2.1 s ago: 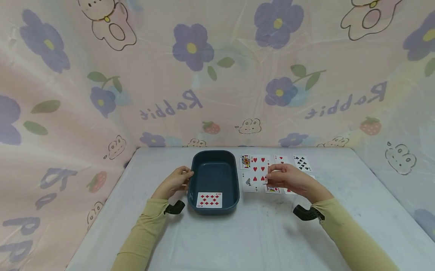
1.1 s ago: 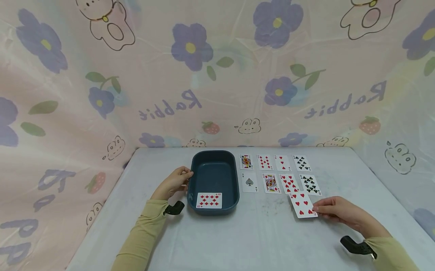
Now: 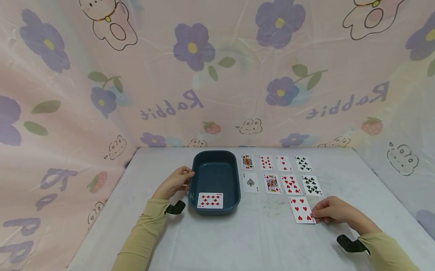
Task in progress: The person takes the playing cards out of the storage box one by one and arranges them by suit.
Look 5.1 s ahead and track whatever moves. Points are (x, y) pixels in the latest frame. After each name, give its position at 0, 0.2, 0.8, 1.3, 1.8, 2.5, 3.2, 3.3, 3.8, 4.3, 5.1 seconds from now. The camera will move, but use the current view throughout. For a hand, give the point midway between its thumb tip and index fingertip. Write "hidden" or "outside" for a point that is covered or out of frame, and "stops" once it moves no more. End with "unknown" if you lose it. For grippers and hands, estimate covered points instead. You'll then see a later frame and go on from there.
right hand: (315, 217) (315, 218) (316, 218) (309, 201) (273, 175) (214, 173) (208, 184) (207, 185) (206, 189) (216, 190) (206, 195)

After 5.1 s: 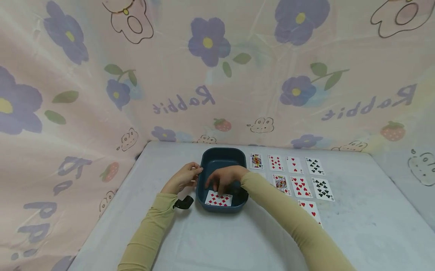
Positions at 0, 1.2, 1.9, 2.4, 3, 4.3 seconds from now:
ten of diamonds playing card: (219, 199) (225, 199) (227, 190) (234, 170) (272, 177) (289, 211)
right hand: (214, 193) (219, 195) (224, 180) (239, 159) (280, 167) (295, 202)

